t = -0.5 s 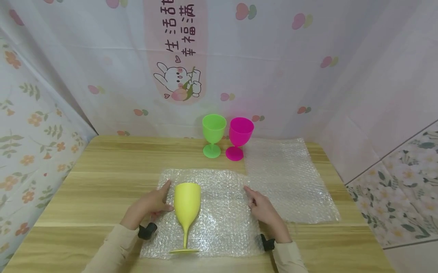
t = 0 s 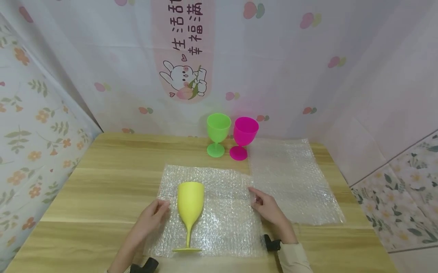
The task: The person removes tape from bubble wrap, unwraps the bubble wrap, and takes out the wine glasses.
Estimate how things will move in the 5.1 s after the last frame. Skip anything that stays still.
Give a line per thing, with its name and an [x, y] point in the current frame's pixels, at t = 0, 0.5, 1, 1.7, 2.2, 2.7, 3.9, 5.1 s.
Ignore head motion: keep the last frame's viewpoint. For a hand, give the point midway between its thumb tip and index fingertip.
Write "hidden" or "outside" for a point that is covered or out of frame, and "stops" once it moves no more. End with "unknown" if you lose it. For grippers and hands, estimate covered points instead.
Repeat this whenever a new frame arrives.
yellow plastic wine glass: [190, 209] [194, 204] [180, 150] [191, 143] [197, 139] [198, 131] stops
clear bubble wrap sheet: [208, 211] [208, 211] [208, 211] [208, 211] [208, 211] [208, 211] [218, 210] [301, 188]
left hand: [174, 208] [197, 234] [194, 168] [197, 153] [198, 167] [198, 157] [195, 246] [259, 234]
right hand: [253, 197] [253, 197] [253, 197] [253, 198] [253, 197] [253, 198] [266, 194] [330, 223]

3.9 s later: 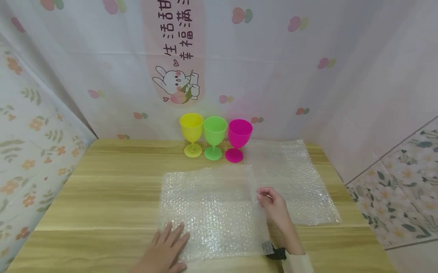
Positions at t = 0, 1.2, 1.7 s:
clear bubble wrap sheet: [214, 212] [295, 188] hidden
left hand: [191, 250] [255, 235] unknown
right hand: [261, 195] [325, 222] unknown

